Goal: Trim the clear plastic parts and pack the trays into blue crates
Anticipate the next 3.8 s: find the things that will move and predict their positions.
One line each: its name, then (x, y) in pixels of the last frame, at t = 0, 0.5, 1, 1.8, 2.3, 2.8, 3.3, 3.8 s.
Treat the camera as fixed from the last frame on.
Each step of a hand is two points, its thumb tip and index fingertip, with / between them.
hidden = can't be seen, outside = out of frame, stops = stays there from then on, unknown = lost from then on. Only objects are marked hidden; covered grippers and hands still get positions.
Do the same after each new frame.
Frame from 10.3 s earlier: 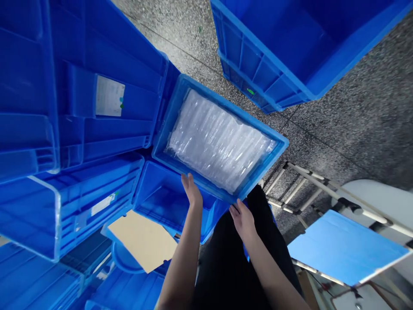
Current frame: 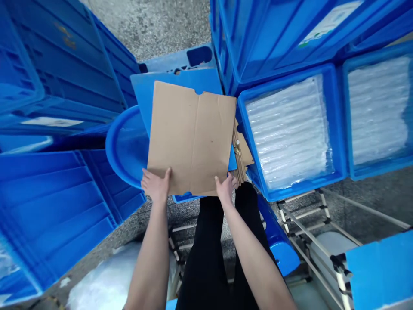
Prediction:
brown cardboard sheet: (192, 139) (258, 138) (293, 133) stops
glossy taped blue plastic sheet: (169, 86) (169, 86) (169, 86) (198, 166) outside (396, 119) (374, 109) (374, 109)
left hand: (170, 167)/(146, 167) (245, 195)/(233, 182) (249, 169)/(244, 172) (186, 199)/(192, 190) (312, 197)/(324, 184) (288, 185)/(288, 174) (230, 176)/(217, 170) (203, 184)/(201, 179)
right hand: (220, 173)/(227, 170) (306, 165)/(314, 163) (303, 151)/(314, 141) (292, 186)/(284, 179) outside unknown

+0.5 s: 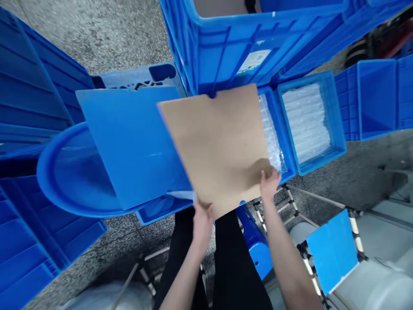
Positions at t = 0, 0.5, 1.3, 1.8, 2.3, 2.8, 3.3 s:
brown cardboard sheet: (218, 148) (249, 142) stops
glossy taped blue plastic sheet: (134, 145) (134, 145) (162, 181) (339, 135) (320, 127) (306, 120) (306, 120)
left hand: (210, 203)/(198, 193) (213, 177)/(210, 181) (137, 220)/(147, 208) (270, 195)/(277, 183) (250, 188)/(249, 177) (198, 187)/(185, 182) (170, 199)/(168, 194)
right hand: (259, 168)/(266, 166) (257, 157)/(264, 148) (242, 190)/(237, 184) (365, 171)/(358, 170) unknown

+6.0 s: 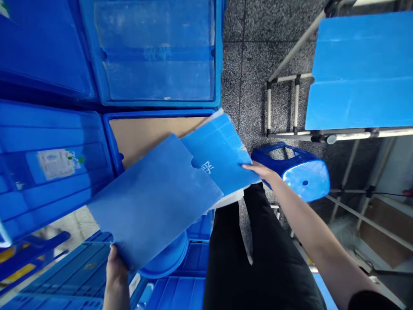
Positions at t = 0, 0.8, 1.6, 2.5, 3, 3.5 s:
plain blue plastic sheet: (155, 202) (184, 153) (190, 140) (193, 141) (193, 135) (194, 137)
blue sheet with white characters: (219, 159) (317, 186) (270, 156) (219, 133) stops
dark blue crate with white label: (152, 151) (152, 151) (190, 152) (190, 153) (195, 150) (202, 150)
left hand: (118, 238)/(123, 232) (221, 159)/(208, 151) (210, 170)/(202, 155) (206, 171)/(197, 157) (208, 171)/(200, 158) (210, 171)/(202, 160)
right hand: (244, 160)/(243, 163) (342, 229)/(340, 231) (284, 187)/(282, 191) (218, 148)/(216, 149) (219, 153)/(218, 155) (219, 150)/(218, 152)

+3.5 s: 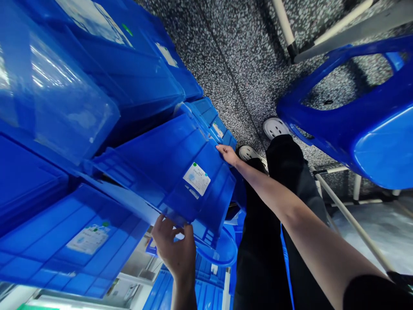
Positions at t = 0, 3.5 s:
left hand: (186, 223)/(166, 213) outside

